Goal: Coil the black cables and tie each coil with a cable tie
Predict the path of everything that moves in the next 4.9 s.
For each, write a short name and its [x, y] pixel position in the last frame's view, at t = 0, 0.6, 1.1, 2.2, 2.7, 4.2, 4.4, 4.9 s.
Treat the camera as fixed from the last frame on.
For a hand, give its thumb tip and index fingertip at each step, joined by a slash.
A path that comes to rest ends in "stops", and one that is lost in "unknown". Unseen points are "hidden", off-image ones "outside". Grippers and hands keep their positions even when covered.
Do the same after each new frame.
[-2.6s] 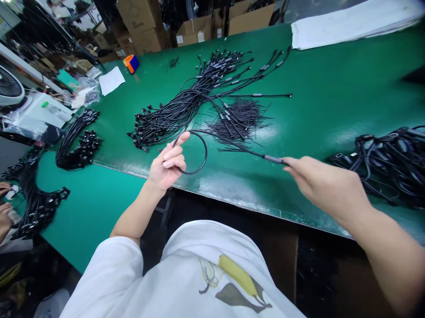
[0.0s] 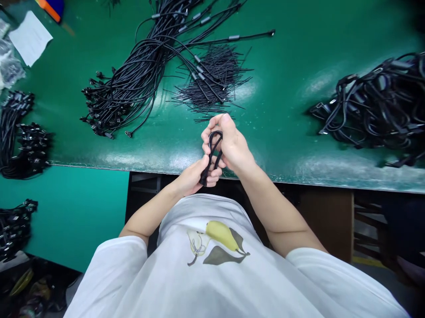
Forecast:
black cable: [212, 155] [222, 152] [216, 148] [225, 166] [219, 164] [211, 153] [211, 153] [196, 145]
left hand: [214, 153]/[222, 167] [226, 157]/[235, 166] [219, 158]/[224, 159] [220, 175]/[231, 180] [217, 166]/[225, 181] [213, 150]/[219, 165] [211, 148]/[216, 163] [200, 146]/[201, 159]
right hand: [226, 107]/[210, 126] [226, 104]/[221, 123] [215, 144]/[214, 120] [225, 134]/[218, 148] [214, 133]/[213, 146] [224, 115]/[216, 147] [218, 122]/[213, 147] [234, 110]/[240, 111]

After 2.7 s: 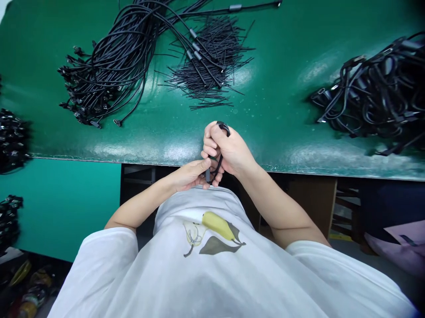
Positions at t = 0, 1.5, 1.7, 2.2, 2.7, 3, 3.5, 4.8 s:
black cable: [217, 155] [209, 144] [208, 144] [192, 135] [194, 136] [204, 141] [211, 146] [194, 134]
black cable tie: hidden hidden hidden [233, 85] [245, 96] [195, 144] hidden hidden
left hand: [215, 158]/[222, 172] [210, 140]/[216, 156] [208, 138]/[213, 153] [196, 136]/[197, 149] [195, 135]/[197, 149] [204, 141]/[208, 134] [206, 154]/[214, 145] [194, 143]/[196, 135]
right hand: [213, 121]/[211, 135] [224, 100]/[213, 136] [217, 109]/[210, 137] [233, 96]/[239, 97] [247, 112]/[244, 109] [207, 148]/[205, 153] [207, 165]/[204, 165] [194, 139]/[200, 146]

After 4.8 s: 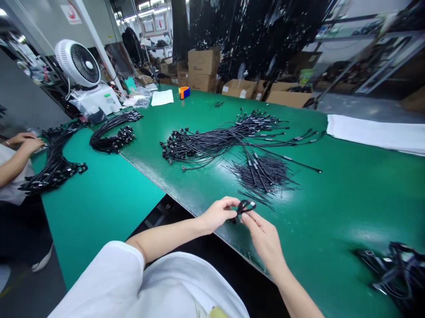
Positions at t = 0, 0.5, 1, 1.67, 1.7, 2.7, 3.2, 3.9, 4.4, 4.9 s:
black cable: [243, 209] [233, 226] [245, 217] [246, 213] [248, 214] [257, 214] [255, 226] [258, 227] [251, 222] [253, 219]
left hand: [240, 215]/[245, 211] [240, 223]/[246, 234] [246, 235]/[242, 219] [250, 226]/[249, 220] [250, 225]/[249, 220] [255, 225]/[250, 230] [263, 245]/[248, 252] [254, 234]/[253, 229] [255, 230]/[249, 235] [261, 234]/[250, 231]
right hand: [243, 213]/[242, 222] [237, 225]/[238, 238] [248, 224]/[252, 240] [247, 228]/[245, 232] [253, 225]/[249, 229] [258, 215]/[253, 206] [258, 232]/[247, 215] [257, 230]/[256, 224] [254, 220]/[249, 221] [259, 215]/[257, 208]

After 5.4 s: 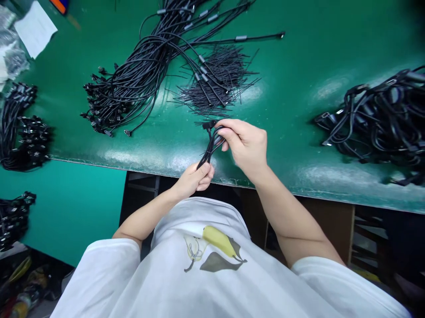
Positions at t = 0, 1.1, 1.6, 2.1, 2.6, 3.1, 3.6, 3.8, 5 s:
black cable: [210, 147] [238, 133] [251, 131] [206, 158] [202, 160] [206, 168] [202, 173] [203, 168] [204, 158]
left hand: [212, 161]/[209, 175] [182, 178]/[191, 157] [208, 204]/[212, 161] [213, 162]/[213, 148] [205, 165]/[205, 147] [208, 182]/[212, 161] [206, 179]/[208, 168] [208, 175]/[208, 167] [206, 154]/[202, 136]
right hand: [221, 130]/[213, 125] [245, 142]/[240, 147] [252, 140]/[243, 146] [203, 157]/[202, 148] [207, 173]/[205, 166] [204, 178]/[215, 164] [207, 183]/[218, 173] [210, 174]/[219, 166] [213, 154]/[210, 149]

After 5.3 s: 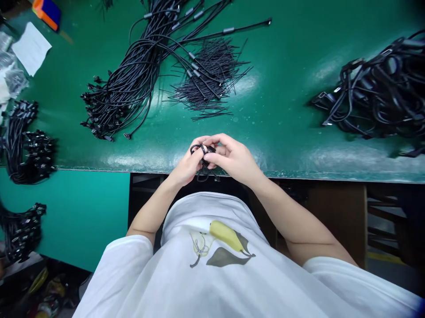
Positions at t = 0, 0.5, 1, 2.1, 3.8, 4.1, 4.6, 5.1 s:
black cable: [203, 156] [201, 158] [210, 164] [215, 146] hidden hidden hidden hidden
black cable: hidden hidden hidden hidden hidden [109, 54] [80, 92] outside
left hand: [206, 144]/[210, 142] [210, 155]/[216, 152] [219, 172]/[224, 177] [217, 163]/[208, 155] [108, 88]/[111, 93] [89, 73]/[104, 86] [11, 131]/[41, 146] outside/[12, 169]
right hand: [203, 156]/[204, 147] [214, 143]/[207, 139] [222, 155]/[202, 156] [235, 107]/[228, 122] [234, 94]/[230, 97] [154, 78]/[146, 55] [147, 56]/[151, 58] outside

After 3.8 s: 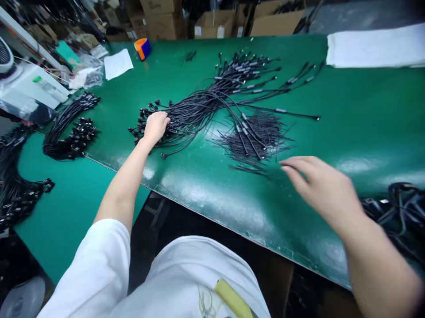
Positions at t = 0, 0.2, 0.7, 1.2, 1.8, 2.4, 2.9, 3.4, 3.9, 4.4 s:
black cable: hidden [197, 98] [156, 113] [146, 21] [218, 188] [208, 195] [224, 201] [225, 205] [234, 214] [241, 221]
left hand: [170, 113]/[169, 117] [175, 105]/[177, 116] [103, 129]/[113, 147] [48, 143]/[80, 157] [198, 194]/[203, 203] [198, 179]/[203, 184] [217, 189]/[215, 206] [236, 238]/[226, 209] [241, 239]/[234, 230] [244, 220]/[244, 237]
right hand: [291, 168]/[281, 165] [222, 126]/[223, 108] [213, 103]/[217, 106] outside/[266, 38] [271, 195]/[267, 191] [244, 231]/[249, 238] [242, 193]/[234, 200] [236, 205]/[227, 203] [247, 204]/[230, 198] [272, 195]/[240, 204]

